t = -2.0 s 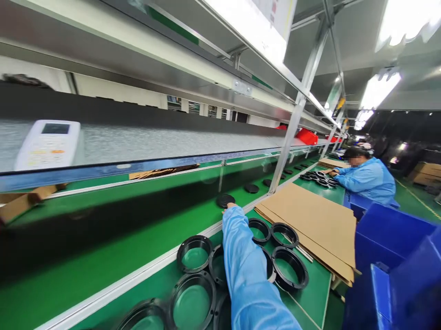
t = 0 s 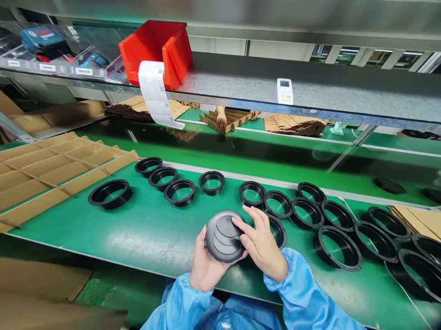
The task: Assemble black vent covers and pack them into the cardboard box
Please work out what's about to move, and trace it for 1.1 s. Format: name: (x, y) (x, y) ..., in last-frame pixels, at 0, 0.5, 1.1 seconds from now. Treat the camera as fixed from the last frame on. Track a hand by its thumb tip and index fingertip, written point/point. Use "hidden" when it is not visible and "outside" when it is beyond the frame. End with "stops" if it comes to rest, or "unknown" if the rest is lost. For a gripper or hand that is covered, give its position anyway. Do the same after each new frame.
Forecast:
round black vent cover: (226, 237) (234, 233) (276, 228)
left hand: (210, 228)/(227, 223) (217, 222)/(234, 219) (257, 234)/(251, 221)
right hand: (241, 235)/(231, 223) (250, 241)/(239, 219) (263, 243)/(275, 209)

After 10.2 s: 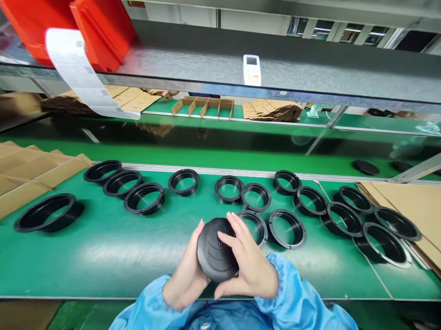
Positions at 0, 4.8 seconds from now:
round black vent cover: (365, 167) (346, 165)
right hand: (213, 300)/(217, 235) (356, 146)/(349, 150)

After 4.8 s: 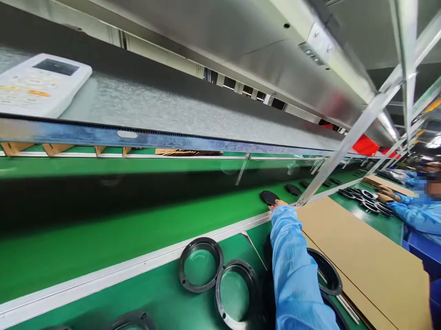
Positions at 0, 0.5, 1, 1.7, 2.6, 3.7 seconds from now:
round black vent cover: (269, 198) (244, 240) outside hidden hidden hidden

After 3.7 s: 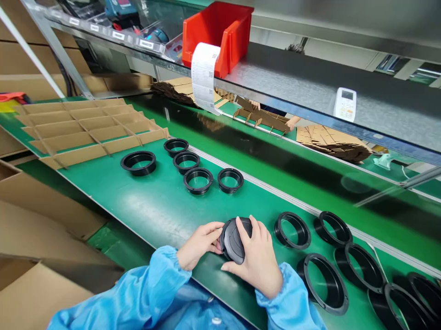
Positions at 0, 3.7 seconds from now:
left hand: (227, 231)/(228, 229) (277, 242)/(294, 232)
right hand: (220, 268)/(237, 219) (349, 266)/(369, 258)

